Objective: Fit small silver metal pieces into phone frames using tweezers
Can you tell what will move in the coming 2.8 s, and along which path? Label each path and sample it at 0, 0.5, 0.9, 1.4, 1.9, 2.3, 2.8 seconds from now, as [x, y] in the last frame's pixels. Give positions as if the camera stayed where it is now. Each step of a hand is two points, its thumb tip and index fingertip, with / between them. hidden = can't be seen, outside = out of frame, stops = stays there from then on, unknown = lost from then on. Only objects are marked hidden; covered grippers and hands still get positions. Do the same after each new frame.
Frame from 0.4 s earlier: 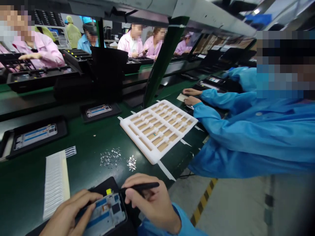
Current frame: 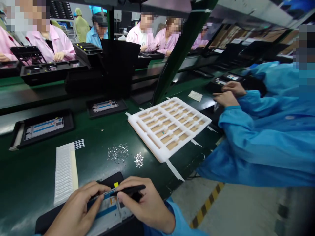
black tweezers: [129, 190] [130, 188] [131, 189] [133, 199] [129, 201] [139, 191] [141, 190]
left hand: [106, 193]/[113, 190] [107, 193]/[113, 190] [109, 193]/[112, 190] [110, 193]/[113, 189] [102, 204]/[107, 191] [79, 154]/[77, 149] [77, 150]/[74, 148]
right hand: [118, 192]/[113, 193] [119, 190]/[116, 191] [120, 191]/[116, 191] [121, 198]/[115, 193] [119, 197]/[113, 195] [128, 191]/[124, 187] [132, 189]/[127, 185]

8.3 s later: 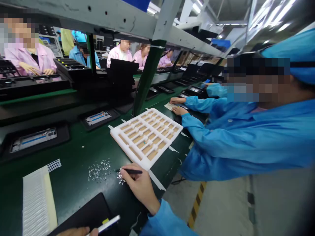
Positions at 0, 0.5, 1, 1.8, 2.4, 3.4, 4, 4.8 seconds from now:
black tweezers: [131, 171] [129, 168] [134, 198] [113, 213] [114, 221] [121, 189] [121, 193] [119, 224]
right hand: [120, 170]/[121, 169] [118, 167]/[120, 167] [115, 202]/[115, 203] [98, 221]/[99, 225] [100, 232]/[96, 226] [106, 191]/[109, 197] [109, 197]/[110, 198] [105, 227]/[100, 226]

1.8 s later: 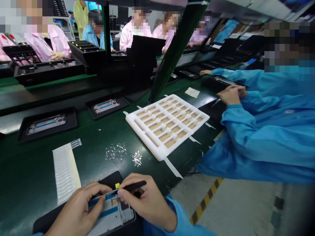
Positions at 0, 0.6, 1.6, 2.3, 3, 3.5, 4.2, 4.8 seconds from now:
black tweezers: [130, 187] [132, 195] [138, 169] [138, 173] [136, 198] [135, 195] [137, 200] [132, 205]
left hand: [107, 193]/[114, 191] [109, 192]/[114, 192] [110, 195]/[114, 192] [109, 196]/[114, 192] [108, 196]/[113, 192] [109, 195]/[112, 193] [109, 195]/[113, 193] [102, 205]/[110, 191]
right hand: [117, 192]/[117, 195] [120, 201]/[116, 195] [124, 169]/[125, 175] [127, 174]/[127, 176] [123, 198]/[119, 196] [122, 194]/[119, 196] [123, 197]/[119, 195] [121, 201]/[115, 197]

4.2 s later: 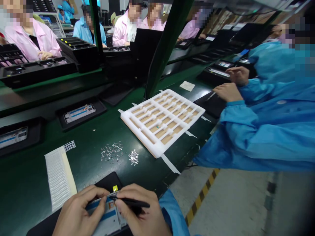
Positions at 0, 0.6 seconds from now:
black tweezers: [133, 203] [128, 208]
left hand: [106, 198]/[110, 195] [98, 210]/[106, 194]

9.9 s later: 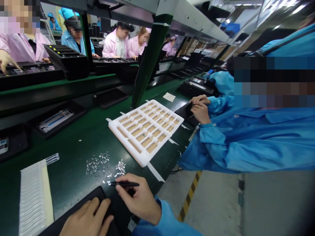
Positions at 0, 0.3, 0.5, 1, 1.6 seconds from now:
black tweezers: [125, 184] [124, 186] [124, 186] [117, 174] [119, 180]
right hand: [117, 187]/[113, 185] [115, 190]/[110, 187] [116, 189]/[111, 186] [107, 176]/[108, 176] [111, 183]/[108, 180]

